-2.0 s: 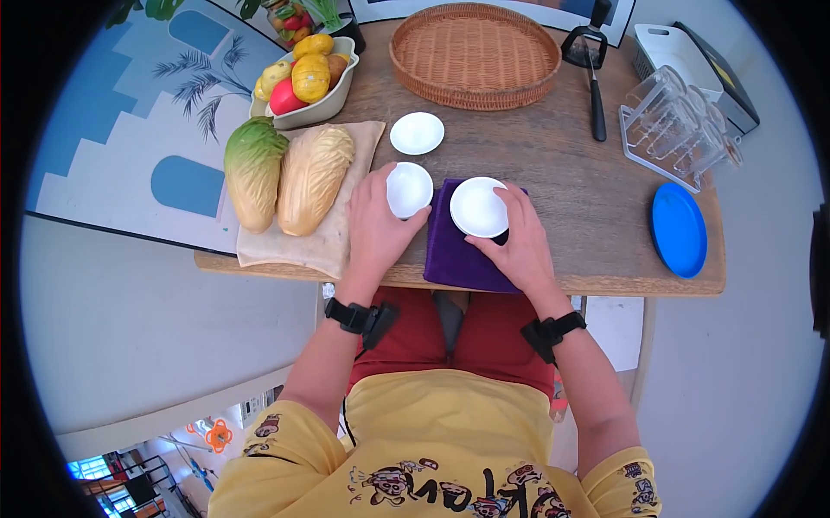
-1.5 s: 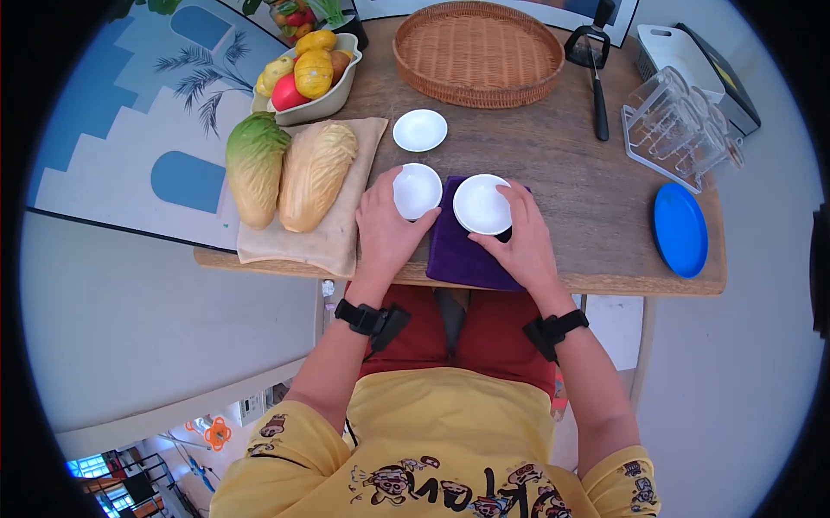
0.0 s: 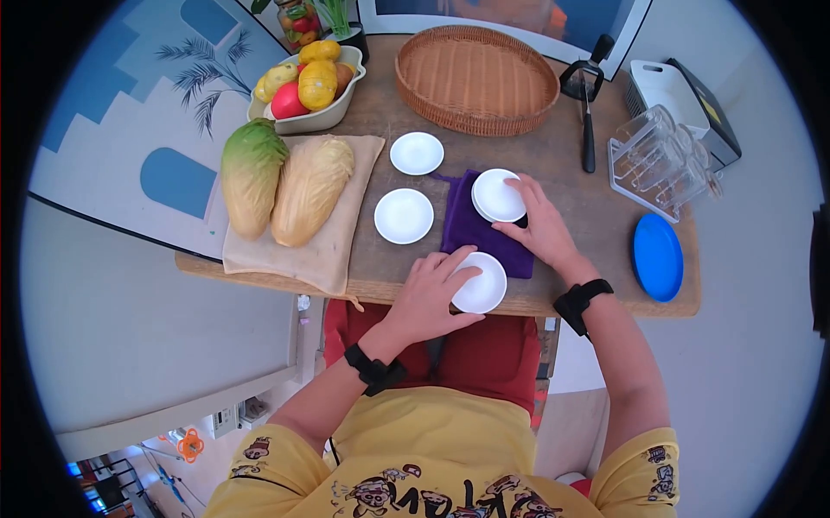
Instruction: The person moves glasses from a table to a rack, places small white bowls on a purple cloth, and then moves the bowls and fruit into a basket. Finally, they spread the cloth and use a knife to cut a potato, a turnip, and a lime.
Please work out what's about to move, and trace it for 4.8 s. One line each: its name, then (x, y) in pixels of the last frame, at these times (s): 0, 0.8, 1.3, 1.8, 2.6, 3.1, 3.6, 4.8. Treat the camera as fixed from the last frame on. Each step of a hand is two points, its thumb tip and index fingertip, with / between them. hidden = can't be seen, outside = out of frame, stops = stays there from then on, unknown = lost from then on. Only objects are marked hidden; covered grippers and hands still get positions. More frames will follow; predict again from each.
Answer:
small white bowl: (477, 282) (492, 256) (489, 258) (490, 259) (493, 263) (495, 263) (494, 262) hidden
small white bowl: (501, 194) (507, 178) (503, 180) (504, 177) (503, 175) (501, 178) (501, 178) (502, 167)
small white bowl: (494, 201) (502, 185) (498, 185) (501, 184) (499, 182) (498, 183) (499, 184) (500, 172)
left hand: (475, 316)/(477, 273) (491, 292)/(492, 247) (491, 293)/(488, 249) (492, 293)/(490, 250) (494, 299)/(497, 255) (495, 297)/(500, 250) (495, 295)/(497, 247) unknown
right hand: (495, 225)/(510, 182) (503, 208)/(514, 165) (498, 207)/(510, 157) (503, 207)/(509, 154) (499, 207)/(507, 153) (492, 205)/(513, 160) (494, 204)/(513, 156) (493, 190)/(517, 150)

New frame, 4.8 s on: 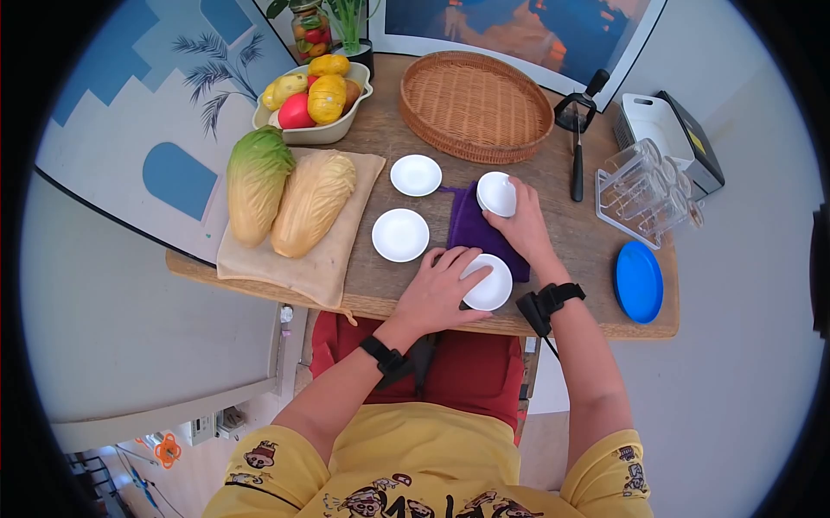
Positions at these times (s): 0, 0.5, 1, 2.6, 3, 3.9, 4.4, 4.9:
folded purple cloth: (488, 233) (488, 233) (488, 233) (488, 233) (488, 233) (488, 233) (488, 233) (485, 254)

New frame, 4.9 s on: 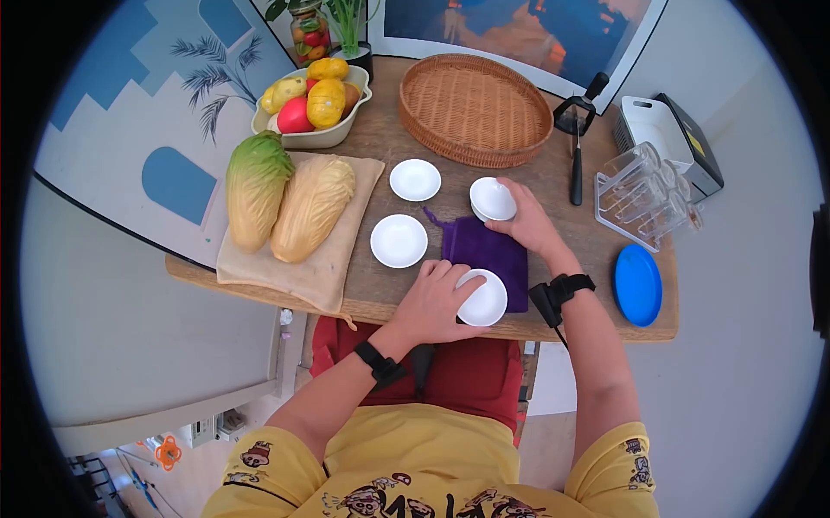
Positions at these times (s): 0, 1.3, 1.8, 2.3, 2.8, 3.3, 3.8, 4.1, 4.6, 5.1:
small white bowl: (480, 298) (484, 290) (477, 274) stops
small white bowl: (493, 198) (502, 195) (502, 195) (502, 195) (499, 193) (496, 191) (553, 192) (553, 207) stops
folded purple cloth: (484, 260) (479, 280) stops
left hand: (483, 328)/(484, 280) (485, 321)/(484, 278) (479, 307)/(482, 272) (479, 304)/(478, 266) (480, 303)/(473, 265) stops
right hand: (489, 224)/(500, 181) (507, 288)/(508, 261) (504, 286)/(510, 265) (517, 209)/(522, 197) (497, 195)/(510, 172) (478, 208)/(506, 171) (536, 204)/(558, 174) (537, 218)/(560, 191) (549, 210)/(560, 200) (549, 210)/(556, 202)

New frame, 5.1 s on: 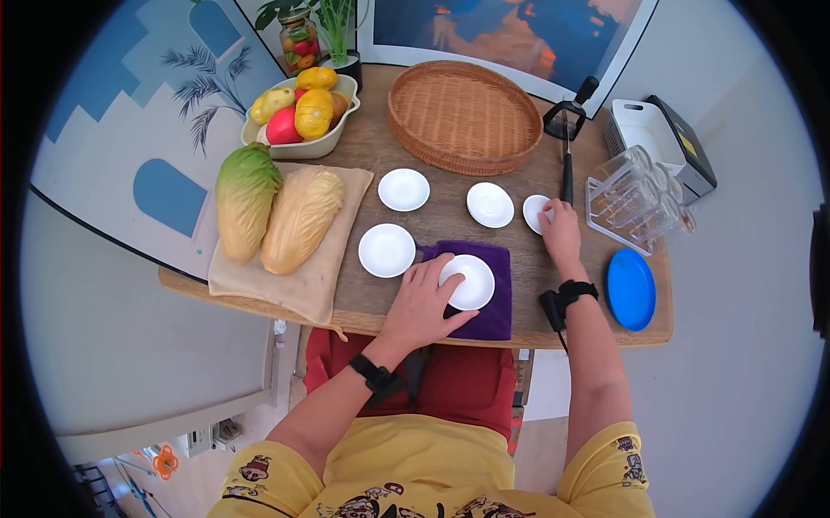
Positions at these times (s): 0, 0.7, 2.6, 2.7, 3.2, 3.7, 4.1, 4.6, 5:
small white bowl: (467, 282) (467, 282) (495, 196) (519, 206) (543, 273) (551, 276) stops
right hand: (539, 217)/(546, 209) (496, 258)/(504, 236) (491, 224)/(495, 173) (510, 233)/(519, 179) (531, 290)/(553, 249) (535, 292)/(563, 261) stops

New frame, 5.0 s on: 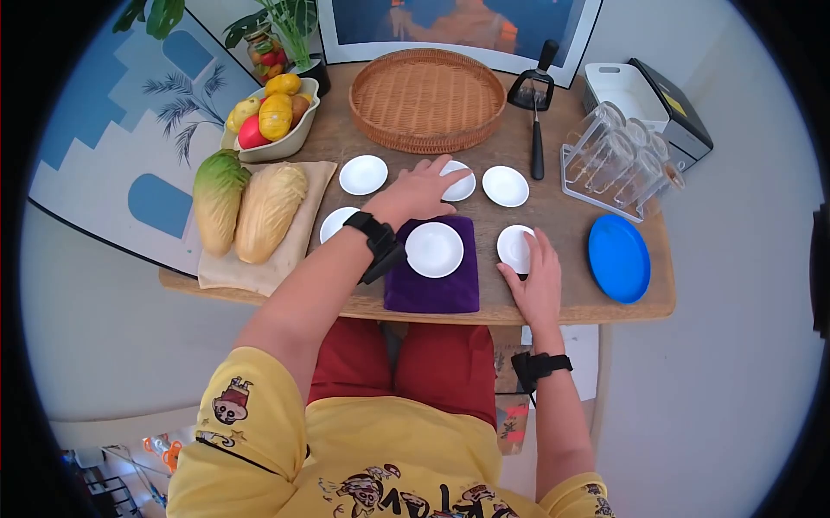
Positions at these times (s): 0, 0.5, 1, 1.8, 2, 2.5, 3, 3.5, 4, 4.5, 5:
left hand: (449, 214)/(467, 173) (450, 210)/(458, 168) (441, 202)/(435, 157) (427, 265)/(403, 228) (428, 268)/(402, 229) (429, 269)/(405, 233) (429, 268)/(406, 233) (429, 271)/(408, 233) (428, 270)/(409, 231) (427, 270)/(409, 233) (380, 302)/(372, 261)

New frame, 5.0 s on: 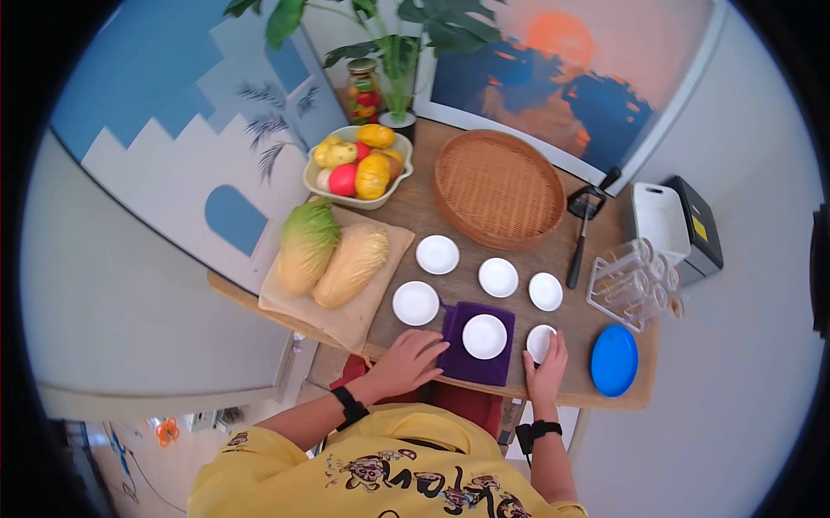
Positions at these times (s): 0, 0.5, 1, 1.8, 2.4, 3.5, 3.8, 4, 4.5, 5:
small yellow ribbed squash: (372, 176) (372, 176) (378, 169) (443, 248) stops
yellow potato: (341, 154) (341, 154) (341, 154) (341, 154) (344, 153) (409, 119) (480, 208) (483, 233) (513, 271) (508, 272)
left hand: (438, 368)/(442, 339) (374, 207)/(356, 172) (385, 189)/(373, 148) (445, 249)/(432, 214) (350, 162)/(339, 130) (413, 129)/(404, 104) (479, 223)/(475, 194) (482, 248)/(481, 222) (510, 280)/(517, 257) (508, 271)/(510, 242)
right hand: (525, 355)/(553, 331) (557, 353)/(577, 341) (564, 355)/(573, 348) (560, 354)/(570, 349) stops

